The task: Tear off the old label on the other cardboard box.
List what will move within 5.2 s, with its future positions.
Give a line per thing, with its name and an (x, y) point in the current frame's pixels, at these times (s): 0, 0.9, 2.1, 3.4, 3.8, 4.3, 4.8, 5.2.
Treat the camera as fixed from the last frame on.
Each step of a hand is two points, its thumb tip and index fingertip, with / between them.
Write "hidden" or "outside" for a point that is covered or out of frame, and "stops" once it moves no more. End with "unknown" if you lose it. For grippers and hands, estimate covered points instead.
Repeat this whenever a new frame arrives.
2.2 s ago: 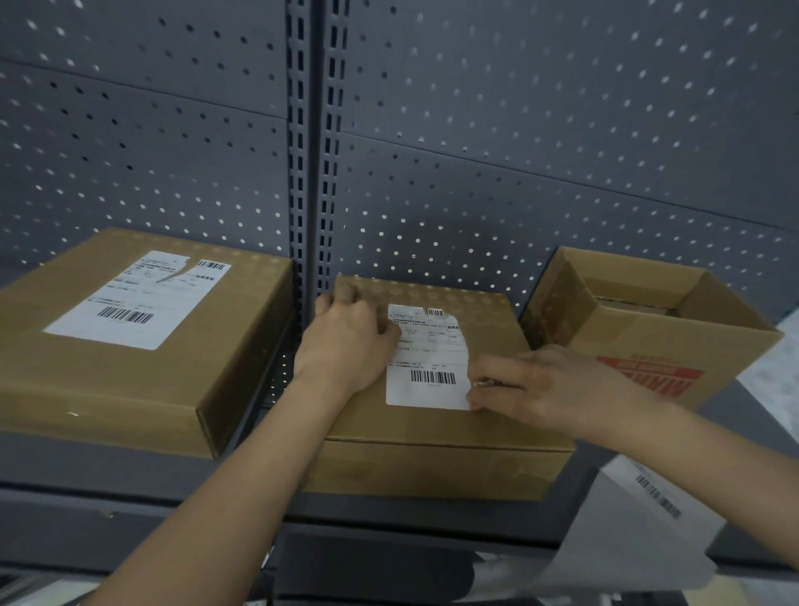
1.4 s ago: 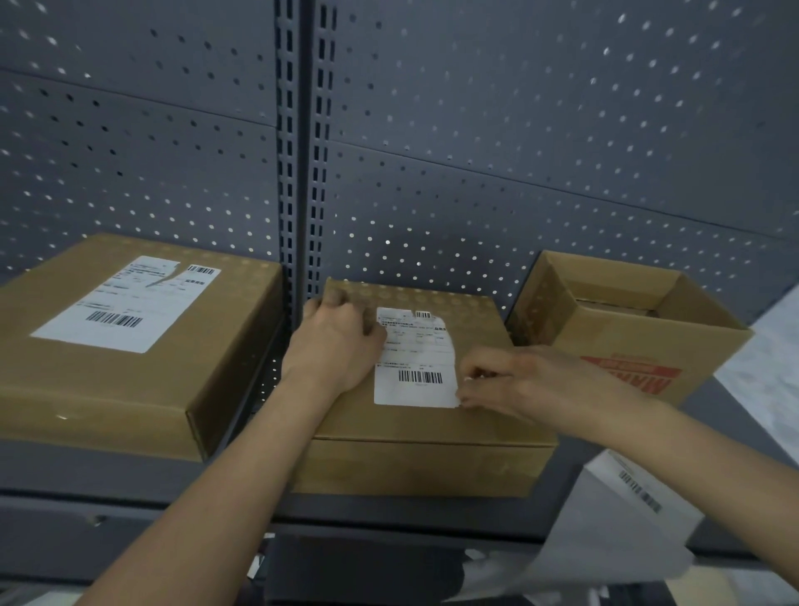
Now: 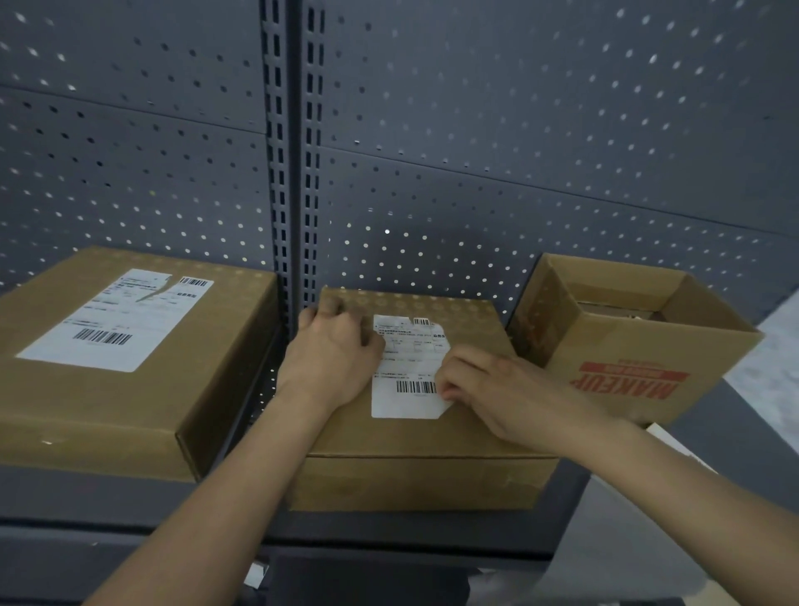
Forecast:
white shipping label: (411, 367) (408, 368) (406, 366) (395, 357) (401, 348) (402, 350) (403, 341) (417, 324)
left hand: (372, 334)/(362, 329) (372, 333)/(363, 323) (358, 329)/(353, 304) (352, 335)/(347, 311) stops
right hand: (442, 392)/(439, 393) (445, 386)/(435, 387) (428, 399)/(409, 371) (399, 349)/(423, 359) (417, 321)/(433, 344) (390, 388)/(408, 360) (406, 328)/(432, 345) (431, 298)/(438, 322)

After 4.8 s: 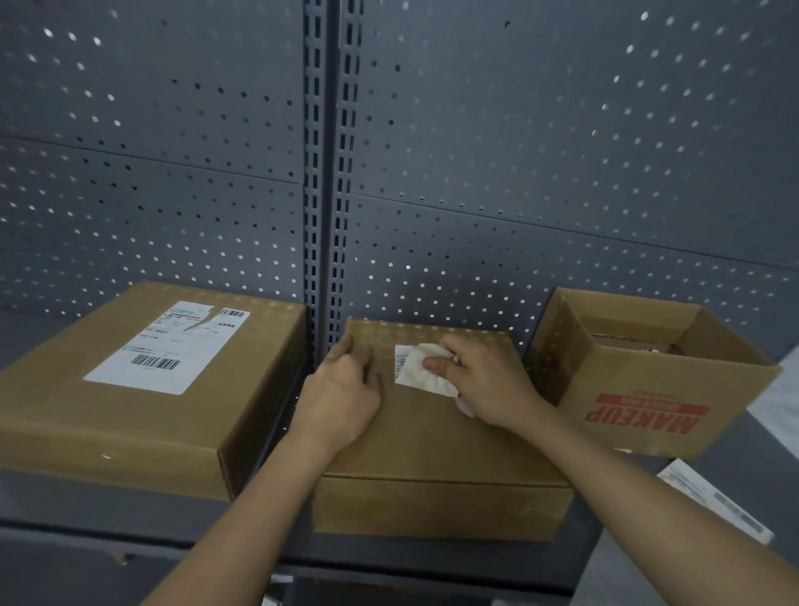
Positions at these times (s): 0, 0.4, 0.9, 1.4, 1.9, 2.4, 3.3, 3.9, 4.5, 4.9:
white shipping label: (423, 370) (436, 354) (432, 350) (428, 360) (442, 348) (437, 353) (425, 357) (434, 351) (461, 343) (468, 337)
right hand: (426, 357)/(451, 374) (449, 330)/(456, 352) (420, 357)/(431, 350) (453, 347)/(428, 347) (458, 324)/(442, 336) (430, 355)/(438, 356) (422, 365)/(422, 351) (436, 339)/(431, 342) (466, 325)/(457, 332) (474, 320)/(466, 319)

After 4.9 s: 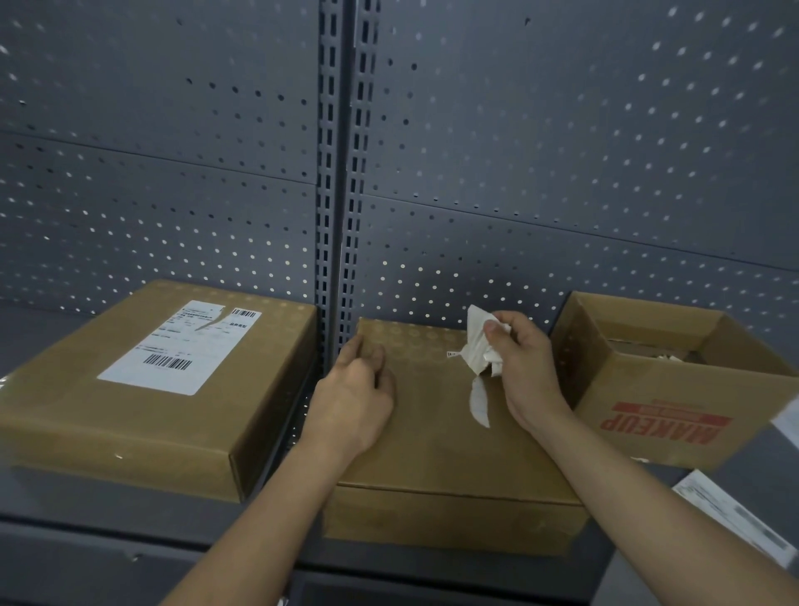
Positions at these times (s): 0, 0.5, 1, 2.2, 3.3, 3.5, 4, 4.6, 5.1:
white shipping label: (481, 341) (489, 325) (516, 357) (506, 355) (626, 328) (627, 330) hidden hidden hidden
left hand: (387, 367)/(383, 341) (387, 367)/(383, 343) (388, 367)/(384, 346) (411, 364)/(402, 353) (415, 366)/(406, 360) stops
right hand: (488, 324)/(479, 323) (503, 316)/(491, 295) (513, 340)/(512, 358) (508, 340)/(482, 331) (627, 312)/(637, 313) (620, 312)/(624, 312) (613, 307)/(610, 307) (486, 369)/(478, 369) (502, 378)/(493, 382)

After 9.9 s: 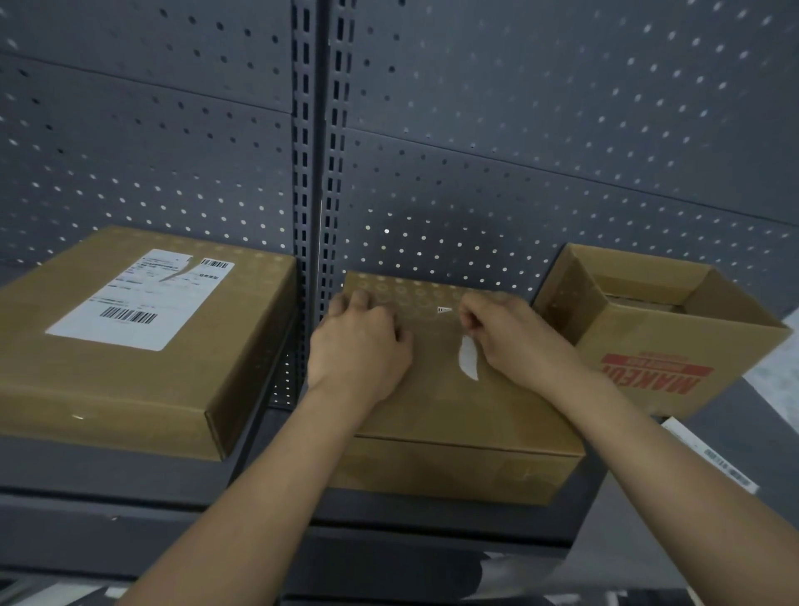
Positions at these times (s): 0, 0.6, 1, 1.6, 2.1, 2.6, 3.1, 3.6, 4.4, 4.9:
right hand: (481, 328)/(473, 332) (486, 323)/(487, 326) (489, 335)/(478, 336) (494, 328)/(491, 334) (478, 330)/(476, 333) (490, 340)/(476, 339) (488, 328)/(483, 337) (494, 332)/(490, 338) (488, 354)/(476, 342) (468, 333)/(479, 332)

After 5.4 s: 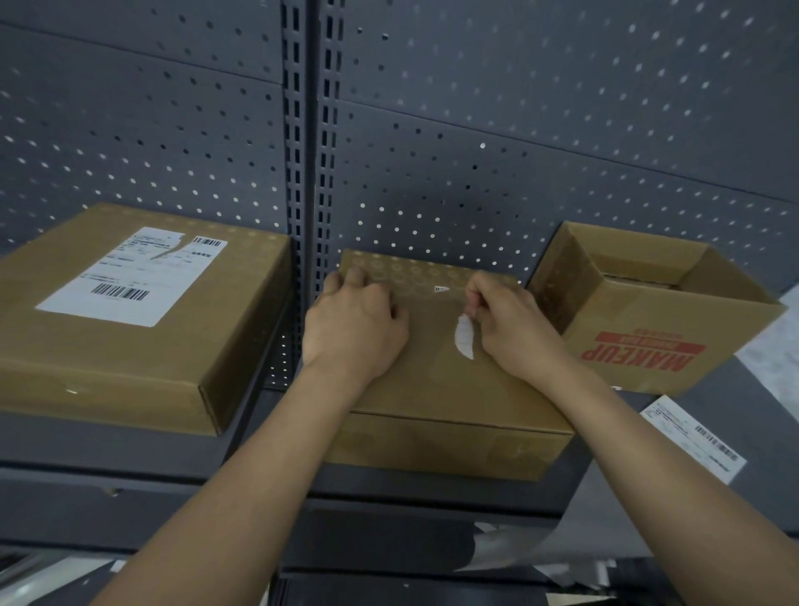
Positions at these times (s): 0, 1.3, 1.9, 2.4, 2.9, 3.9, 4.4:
thin white label scrap: (464, 336) (468, 343) (516, 313) (488, 295) (465, 281) hidden hidden
right hand: (483, 309)/(475, 313) (481, 323)/(471, 325) (482, 313)/(491, 314) (466, 274)/(460, 280) (443, 280)/(439, 265) (462, 285)/(459, 285) (464, 289)/(452, 292)

